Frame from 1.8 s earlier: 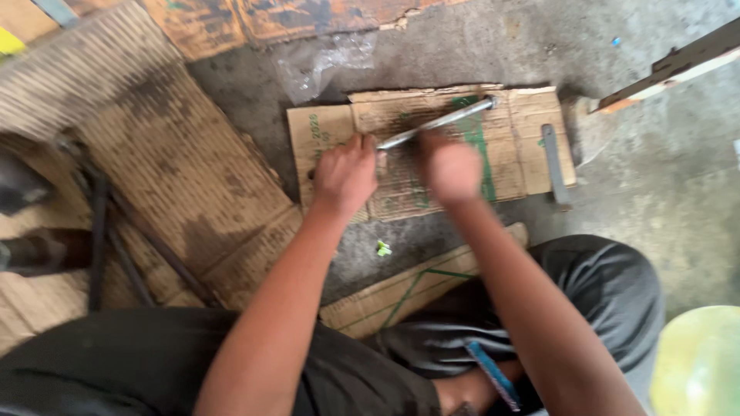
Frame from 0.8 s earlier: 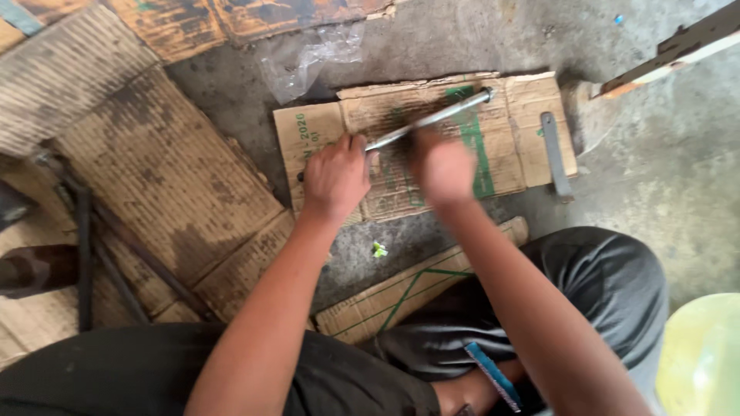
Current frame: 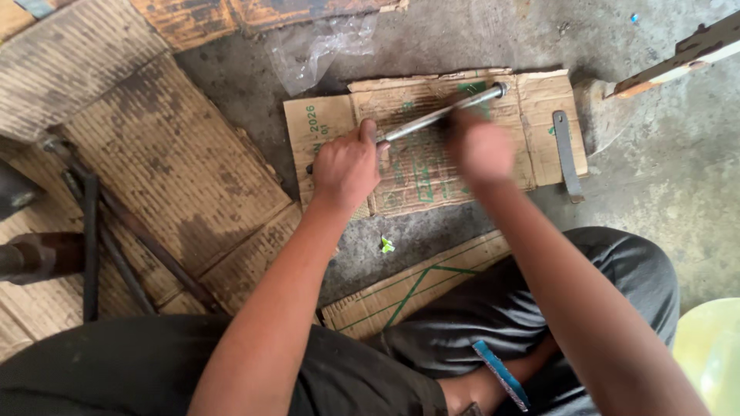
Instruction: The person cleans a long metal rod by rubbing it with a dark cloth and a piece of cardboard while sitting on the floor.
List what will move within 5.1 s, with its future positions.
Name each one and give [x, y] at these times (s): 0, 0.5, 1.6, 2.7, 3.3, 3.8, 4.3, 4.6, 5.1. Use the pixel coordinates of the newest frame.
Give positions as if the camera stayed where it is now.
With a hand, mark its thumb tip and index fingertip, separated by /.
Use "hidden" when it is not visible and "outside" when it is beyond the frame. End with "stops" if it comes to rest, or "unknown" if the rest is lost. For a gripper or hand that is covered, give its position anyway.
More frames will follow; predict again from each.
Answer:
small dark piece of sandpaper: [453, 125] [455, 117] [427, 128] [387, 152] [470, 96] [398, 139] [450, 120] [429, 132] [446, 121]
left hand: [384, 145]/[365, 138] [383, 143]/[368, 139] [382, 145]/[373, 137] [382, 150]/[373, 140] [375, 142]/[368, 120] [363, 154]/[368, 130] [367, 144]/[370, 125] [370, 149]/[367, 135] [382, 140]/[368, 134]
right hand: [457, 126]/[452, 104] [458, 124]/[459, 89] [433, 142]/[432, 123] [410, 149]/[411, 137] [471, 98]/[476, 96] [413, 148]/[403, 117] [449, 121]/[450, 114] [430, 142]/[423, 115] [448, 127]/[451, 102]

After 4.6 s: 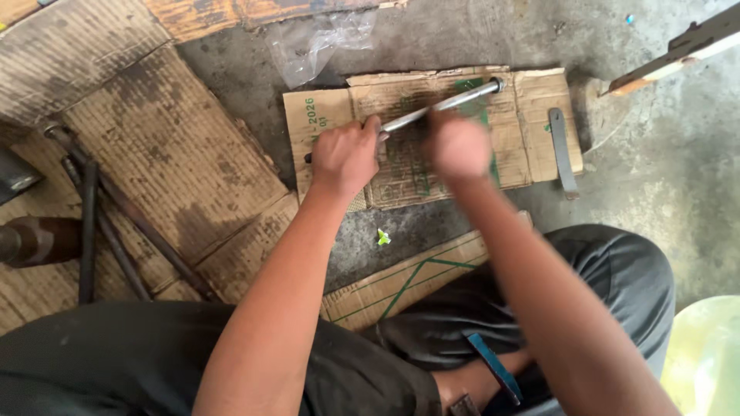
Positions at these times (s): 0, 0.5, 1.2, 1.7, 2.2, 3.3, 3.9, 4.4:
small dark piece of sandpaper: [429, 129] [446, 118] [429, 135] [465, 123] [397, 147] [468, 129] [405, 142] [480, 117]
left hand: [371, 145]/[368, 131] [383, 135]/[369, 129] [374, 133]/[372, 128] [366, 143]/[372, 128] [372, 154]/[381, 128] [365, 146]/[373, 132] [368, 160]/[376, 129] [367, 148]/[369, 133]
right hand: [429, 139]/[423, 112] [448, 125]/[451, 100] [438, 131]/[436, 130] [464, 127]/[469, 139] [409, 158]/[408, 134] [465, 127]/[470, 119] [432, 141]/[436, 145] [483, 119]/[484, 95]

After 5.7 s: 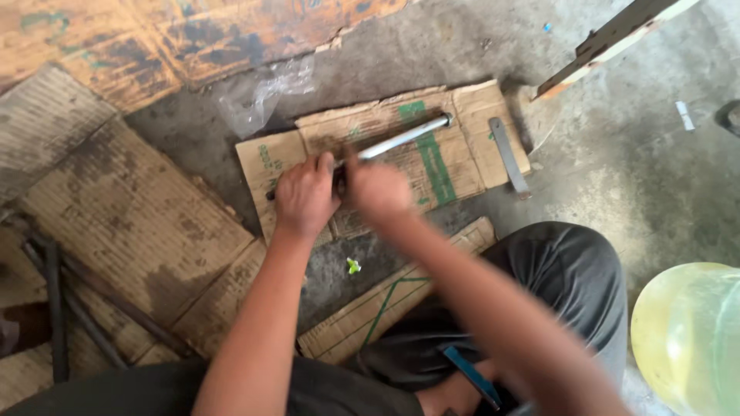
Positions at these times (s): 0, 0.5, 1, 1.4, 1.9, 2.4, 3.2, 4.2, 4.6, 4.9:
long metal rod: [360, 157] [356, 157] [354, 158] [356, 152] [353, 152] [353, 154] [354, 151] [349, 147] [348, 146] [342, 144]
small dark piece of sandpaper: [345, 173] [425, 144] [389, 160] [424, 136] [439, 108] [435, 98] [416, 119] [403, 122] stops
left hand: [331, 188]/[324, 166] [326, 178]/[317, 164] [322, 190]/[318, 165] [323, 183]/[318, 163] [332, 170]/[312, 174] [334, 167]/[312, 189] [330, 165]/[306, 187] [328, 160]/[308, 181] [327, 162]/[307, 183] [321, 159]/[304, 181]
right hand: [369, 178]/[372, 165] [426, 155]/[422, 140] [390, 157]/[395, 155] [425, 148]/[419, 115] [449, 100]/[417, 95] [453, 88]/[421, 96] [412, 127]/[409, 109] [404, 155]/[402, 111] [397, 143]/[396, 107] [397, 141]/[397, 107]

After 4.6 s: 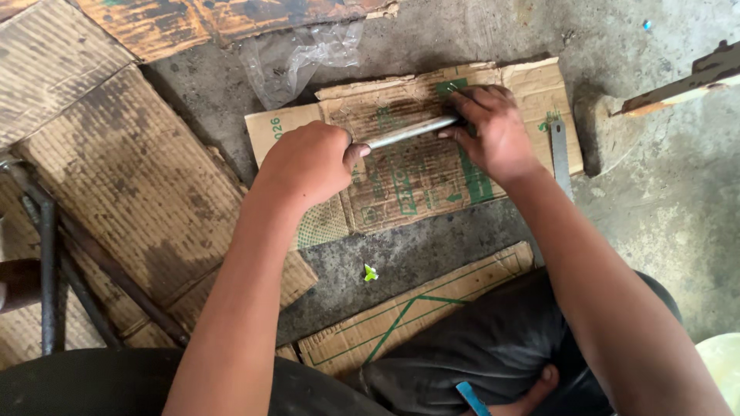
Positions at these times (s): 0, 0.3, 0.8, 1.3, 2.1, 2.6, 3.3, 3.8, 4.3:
long metal rod: [387, 139] [380, 136] [378, 136] [401, 131] [398, 135] [400, 136] [394, 139] stops
small dark piece of sandpaper: [460, 118] [459, 113] [454, 112] [481, 89] [488, 104] [451, 131] [484, 109] [418, 145] [417, 149]
left hand: [360, 155]/[333, 176] [353, 151]/[331, 173] [343, 155]/[323, 178] [366, 150]/[342, 167] [378, 150]/[353, 167] [375, 153]/[351, 165] [363, 161]/[343, 180] [371, 152]/[349, 166] [369, 159]/[351, 165]
right hand: [444, 139]/[451, 96] [445, 138]/[452, 96] [450, 117]/[443, 101] [494, 115]/[478, 82] [477, 105]/[480, 85] [460, 142]/[466, 142] [485, 120]/[497, 118] [420, 154]/[432, 150] [431, 155]/[429, 141]

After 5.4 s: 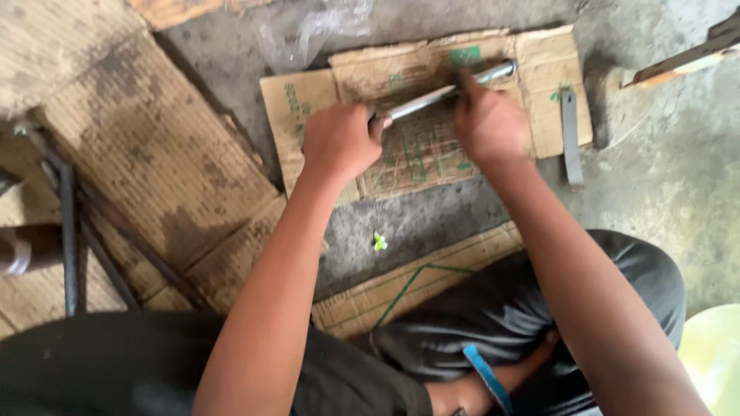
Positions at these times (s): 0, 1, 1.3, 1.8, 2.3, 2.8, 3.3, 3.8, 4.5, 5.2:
small dark piece of sandpaper: [461, 92] [455, 99] [493, 79] [480, 83] [421, 114] [398, 121] [470, 91] [493, 76] [417, 112] [453, 98]
left hand: [386, 121]/[366, 131] [383, 120]/[362, 132] [384, 122]/[358, 136] [382, 121]/[360, 136] [385, 114]/[364, 123] [384, 117]/[365, 124] [387, 113]/[360, 122] [384, 113]/[360, 127] [381, 133]/[361, 129] [373, 131]/[364, 120]
right hand: [459, 96]/[451, 68] [459, 102]/[459, 93] [481, 87]/[486, 93] [476, 87]/[485, 81] [433, 135]/[421, 99] [421, 134]/[421, 120] [473, 87]/[478, 88] [479, 95]/[484, 92] [419, 126]/[421, 85] [466, 98]/[471, 83]

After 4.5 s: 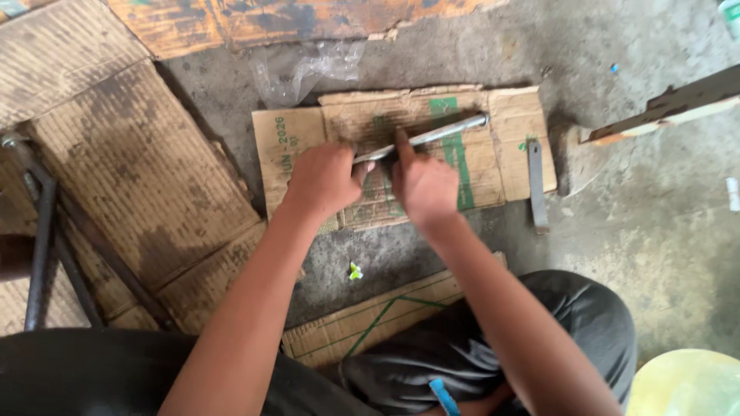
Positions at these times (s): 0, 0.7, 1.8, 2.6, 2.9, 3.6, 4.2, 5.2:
long metal rod: [390, 149] [394, 140] [393, 141] [397, 148] [393, 153] [396, 146] [417, 104] [455, 109]
small dark piece of sandpaper: [399, 153] [433, 141] [387, 157] [464, 139] [462, 136] [462, 136] [462, 136] hidden
dark grey cloth: hidden hidden hidden outside outside [476, 343] [495, 216] [459, 116]
left hand: [365, 170]/[346, 165] [357, 167]/[349, 157] [356, 175]/[353, 154] [363, 174]/[355, 162] [365, 169]/[354, 167] [355, 171]/[352, 155] [378, 134]/[365, 121] [424, 160]/[407, 166]
right hand: [401, 166]/[404, 129] [445, 142]/[450, 129] [398, 174]/[392, 147] [432, 153]/[480, 100] outside [477, 341]/[480, 300] [493, 173]/[502, 169] [480, 87]/[466, 79]

